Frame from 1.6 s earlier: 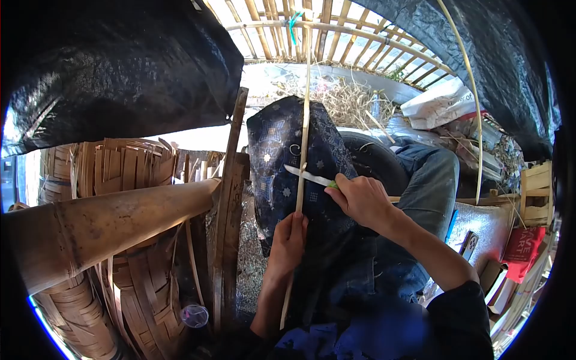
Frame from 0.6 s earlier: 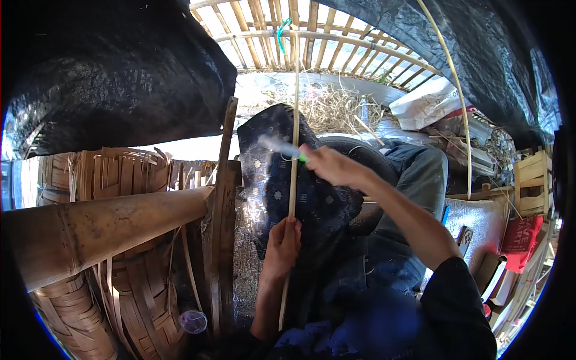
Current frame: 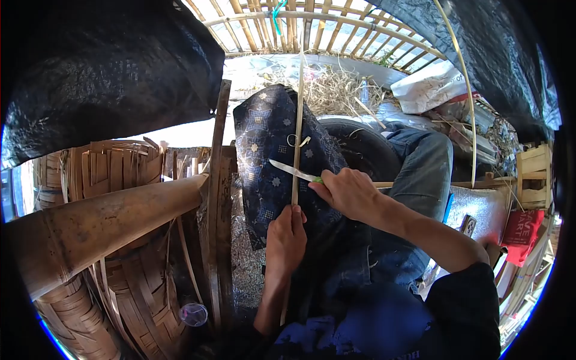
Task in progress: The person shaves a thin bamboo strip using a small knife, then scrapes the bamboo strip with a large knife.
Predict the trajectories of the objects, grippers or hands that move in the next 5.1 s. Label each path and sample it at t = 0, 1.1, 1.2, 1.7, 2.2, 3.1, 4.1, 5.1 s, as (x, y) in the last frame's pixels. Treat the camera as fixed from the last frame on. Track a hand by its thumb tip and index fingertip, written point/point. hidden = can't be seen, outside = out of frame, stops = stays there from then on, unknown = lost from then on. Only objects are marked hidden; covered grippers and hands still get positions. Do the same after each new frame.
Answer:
thin bamboo strip: (296, 166) (294, 160) (294, 161) (309, 168) (281, 163) (285, 167) (290, 167) (296, 165)
small green-handled knife: (303, 175) (305, 137) (305, 161) (308, 115) (296, 166) (292, 167) (299, 169) (302, 166)
left hand: (296, 207)/(299, 219) (291, 207)/(299, 224) (291, 206)/(300, 223) (305, 219)/(311, 234) (277, 205)/(284, 219) (285, 208)/(294, 222) (291, 208)/(298, 224) (295, 210)/(300, 225)
right hand: (312, 185)/(333, 189) (322, 137)/(330, 164) (318, 166)/(333, 175) (320, 133)/(329, 138) (308, 175)/(326, 177) (304, 177)/(325, 180) (312, 177)/(331, 179) (314, 175)/(335, 179)

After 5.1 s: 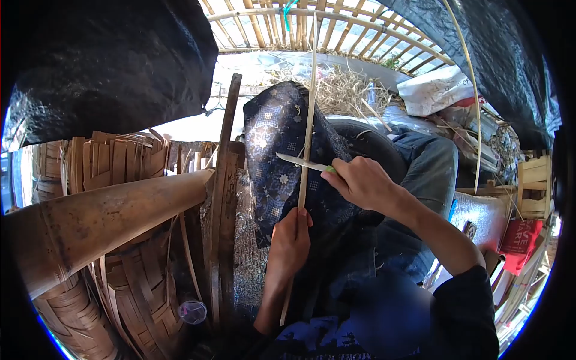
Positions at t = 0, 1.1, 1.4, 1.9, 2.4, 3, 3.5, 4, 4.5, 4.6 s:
thin bamboo strip: (306, 164) (316, 167) (292, 162) (293, 163) (294, 164) (293, 164) (292, 163) (294, 164) stops
small green-handled knife: (311, 165) (316, 164) (304, 166) (300, 156) (304, 164) (306, 170) (301, 160) (299, 168) (310, 121) (311, 147)
left hand: (303, 209)/(307, 225) (312, 214)/(308, 224) (285, 206)/(295, 222) (288, 209)/(294, 223) (290, 209)/(295, 223) (286, 208)/(292, 222) (286, 209)/(292, 223) (292, 209)/(301, 224) (293, 211)/(302, 228) (295, 212)/(304, 229)
right hand: (324, 174)/(344, 179) (325, 173)/(346, 179) (315, 173)/(332, 179) (314, 169)/(332, 173) (315, 173)/(336, 178) (321, 177)/(339, 180) (317, 171)/(335, 175) (314, 176)/(336, 183) (321, 132)/(329, 144) (326, 157)/(341, 167)

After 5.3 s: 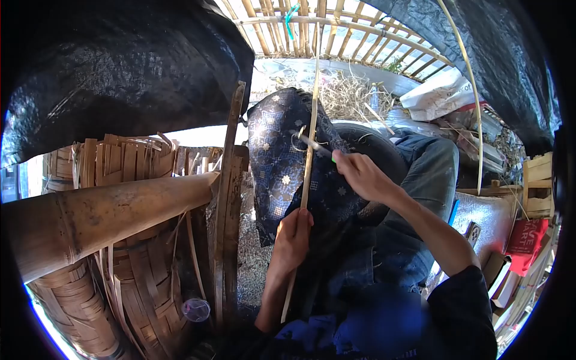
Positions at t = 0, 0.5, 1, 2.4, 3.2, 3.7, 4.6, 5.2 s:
thin bamboo strip: (308, 167) (318, 170) (307, 163) (295, 164) (313, 162) (323, 157) (324, 160) (323, 155)
small green-handled knife: (322, 150) (320, 180) (306, 143) (307, 167) hidden hidden hidden hidden
large dark-bladed knife: hidden hidden hidden hidden hidden hidden (437, 272) (349, 175)
left hand: (304, 210)/(310, 225) (316, 216)/(311, 223) (305, 205)/(306, 220) (290, 202)/(297, 216) (306, 198)/(315, 215) (314, 192)/(319, 211) (320, 197)/(324, 214) (320, 196)/(318, 208)
right hand: (334, 154)/(345, 175) (328, 192)/(349, 199) (313, 149)/(330, 160) (319, 177)/(335, 180) (452, 235)/(448, 238) (445, 261)/(445, 262) (425, 300)/(426, 301) (411, 230)/(419, 213)

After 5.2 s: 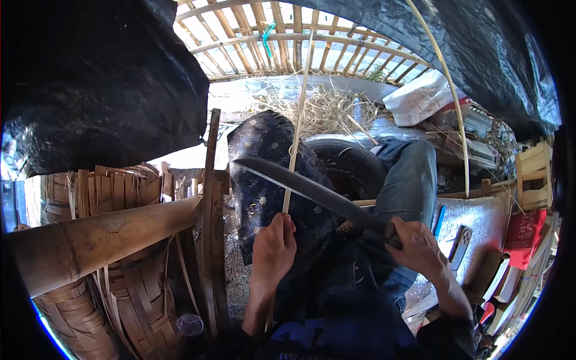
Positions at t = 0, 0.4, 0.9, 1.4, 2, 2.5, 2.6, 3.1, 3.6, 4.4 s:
thin bamboo strip: (290, 178) (282, 178) (289, 177) (292, 181) (288, 177) (286, 180) (287, 179) (274, 178) (275, 175) (271, 179)
large dark-bladed knife: (320, 194) (304, 191) (307, 177) (306, 184) (299, 167) (295, 177) (287, 198) (291, 170) (292, 155) (276, 190)
left hand: (288, 218)/(288, 228) (283, 217)/(281, 224) (291, 217)/(288, 223) (292, 220)/(291, 227) (287, 216)/(287, 224) (282, 214)/(282, 227) (284, 216)/(283, 227) (274, 210)/(272, 219) (276, 200)/(271, 210) (273, 222)/(272, 235)
right hand: (386, 244)/(394, 227) (377, 219)/(378, 201) (373, 205)/(374, 191) (369, 201)/(369, 188) (359, 199)/(363, 186) (343, 213)/(360, 202) (345, 217)/(363, 206) (347, 204)/(364, 198) (338, 189)/(359, 187) (333, 205)/(354, 196)

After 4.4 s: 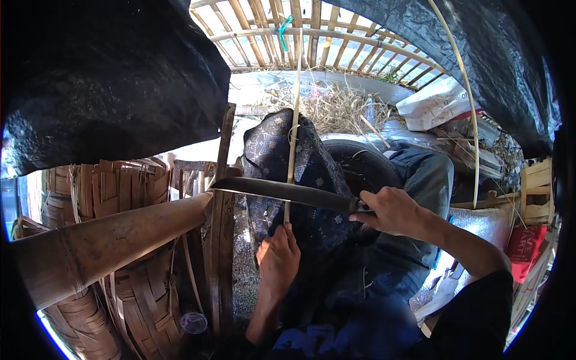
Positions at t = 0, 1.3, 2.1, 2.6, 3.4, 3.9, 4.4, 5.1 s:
thin bamboo strip: (290, 182) (299, 185) (292, 183) (300, 186) (300, 187) (302, 184) (299, 182) (292, 184)
large dark-bladed knife: (295, 193) (313, 158) (310, 176) (325, 147) (316, 163) (314, 149) (312, 149) (303, 160)
left hand: (290, 227)/(288, 239) (297, 232)/(294, 245) (293, 226)/(286, 238) (299, 230)/(294, 240) (299, 232)/(294, 242) (302, 227)/(297, 238) (298, 230)/(293, 241) (287, 231)/(284, 240)
right hand: (353, 213)/(373, 204) (358, 182)/(376, 179) (365, 206)/(381, 203) (363, 182)/(381, 185) (361, 190)/(377, 191) (360, 180)/(377, 177) (359, 183)/(379, 183) (353, 193)/(373, 193)

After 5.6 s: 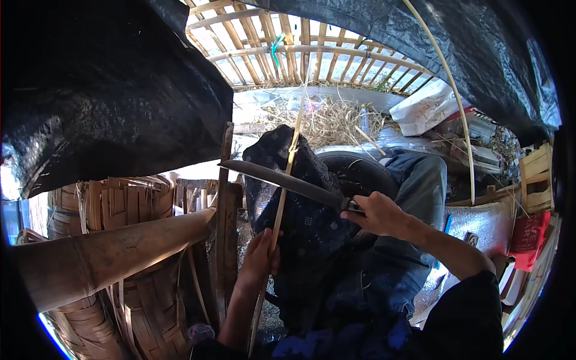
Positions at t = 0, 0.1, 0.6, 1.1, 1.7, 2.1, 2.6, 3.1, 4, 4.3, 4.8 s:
large dark-bladed knife: (292, 184) (293, 188) (292, 197) (301, 178) (301, 143) (302, 166) (301, 169) (300, 166) (293, 165) (296, 182) (293, 171)
left hand: (267, 231)/(280, 240) (273, 231)/(287, 243) (282, 231)/(277, 236) (283, 241)/(279, 246) (284, 238)/(281, 242) (286, 244)/(282, 248) (286, 245)/(281, 249) (283, 245)/(279, 249) (280, 243)/(284, 258) (273, 245)/(277, 258) (267, 240)/(271, 251)
right hand: (343, 216)/(361, 212) (345, 218)/(363, 214) (344, 220)/(364, 215) (344, 202)/(361, 198) (342, 172)/(359, 173) (346, 186)/(367, 186) (342, 186)/(362, 183) (343, 185)/(363, 183) (341, 190)/(359, 189) (342, 197)/(361, 193) (341, 196)/(365, 195)

